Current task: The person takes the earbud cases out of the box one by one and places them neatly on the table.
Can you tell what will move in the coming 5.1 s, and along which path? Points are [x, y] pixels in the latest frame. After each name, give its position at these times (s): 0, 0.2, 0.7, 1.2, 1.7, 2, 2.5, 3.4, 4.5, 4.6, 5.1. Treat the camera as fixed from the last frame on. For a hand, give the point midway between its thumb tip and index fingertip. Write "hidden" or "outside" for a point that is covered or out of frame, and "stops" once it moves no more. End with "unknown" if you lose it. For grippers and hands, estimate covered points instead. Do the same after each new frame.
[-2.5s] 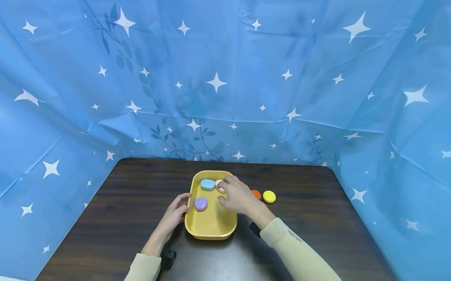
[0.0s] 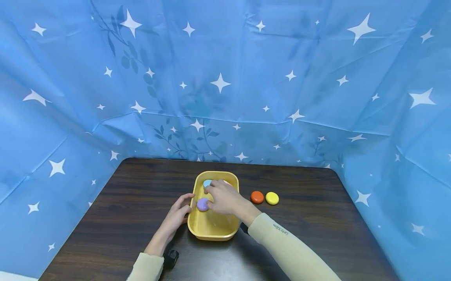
round purple earbud case: [203, 205] [203, 205] [203, 205] [202, 204] [200, 205] [199, 205] [199, 205] [200, 204] [202, 199] [202, 198] [202, 194]
right hand: [209, 199] [208, 199] [206, 199] [202, 197] [201, 200] [201, 200] [202, 201] [202, 204] [203, 200] [203, 200] [202, 195]

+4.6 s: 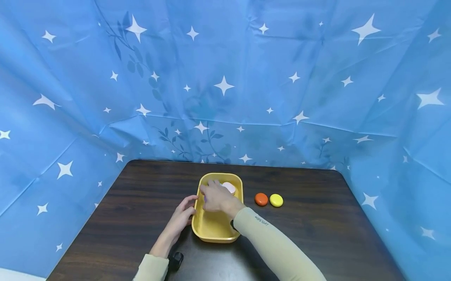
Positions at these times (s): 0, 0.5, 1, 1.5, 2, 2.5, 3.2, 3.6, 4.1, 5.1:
round purple earbud case: [206, 200] [206, 195] [207, 192] [213, 192] [219, 196] [223, 198] [228, 198] [232, 197] [240, 198] [252, 196]
right hand: [207, 202] [206, 197] [208, 194] [213, 194] [221, 199] [225, 201] [230, 201] [234, 201] [242, 200] [254, 199]

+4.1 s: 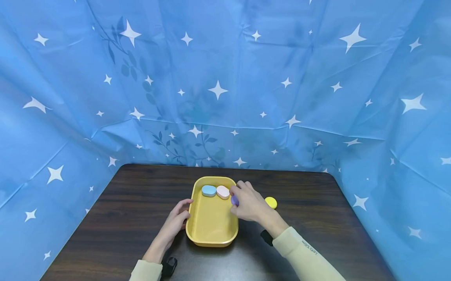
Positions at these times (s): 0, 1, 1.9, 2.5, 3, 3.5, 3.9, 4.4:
round purple earbud case: [235, 201] [246, 199] [256, 200] [262, 200] [268, 199] [272, 200] [277, 200] [280, 202]
right hand: [236, 203] [248, 202] [256, 201] [262, 202] [269, 201] [273, 200] [278, 201] [282, 203]

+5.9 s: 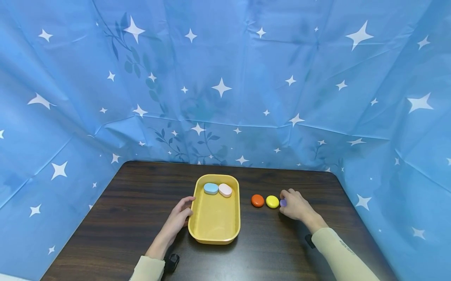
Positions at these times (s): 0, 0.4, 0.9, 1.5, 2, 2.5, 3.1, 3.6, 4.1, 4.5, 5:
right hand: [285, 205] [285, 204] [280, 198] [271, 192] [263, 190] [254, 189] [244, 188] [239, 187] [234, 187] [229, 186] [224, 187]

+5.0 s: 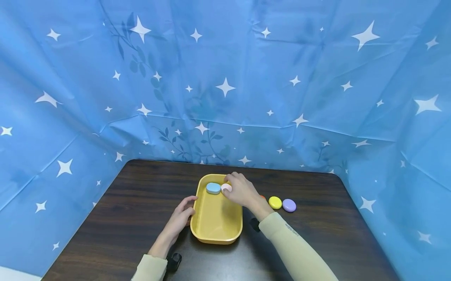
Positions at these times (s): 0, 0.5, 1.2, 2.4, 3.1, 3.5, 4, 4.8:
pale pink oval earbud case: [227, 189] [225, 188] [224, 188] hidden hidden hidden hidden [215, 200]
right hand: [227, 187] [226, 187] [225, 188] [223, 188] [222, 189] [221, 189] [220, 191] [218, 200]

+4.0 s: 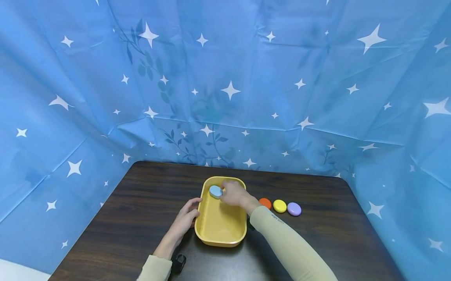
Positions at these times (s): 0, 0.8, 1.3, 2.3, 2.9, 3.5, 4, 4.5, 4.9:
pale pink oval earbud case: hidden [219, 202] [219, 203] [217, 202] [217, 201] [221, 200] [226, 201] [231, 200] [235, 200]
right hand: [224, 193] [223, 202] [221, 207] [221, 211] [221, 207] [223, 205] [228, 204] [233, 202] [237, 204]

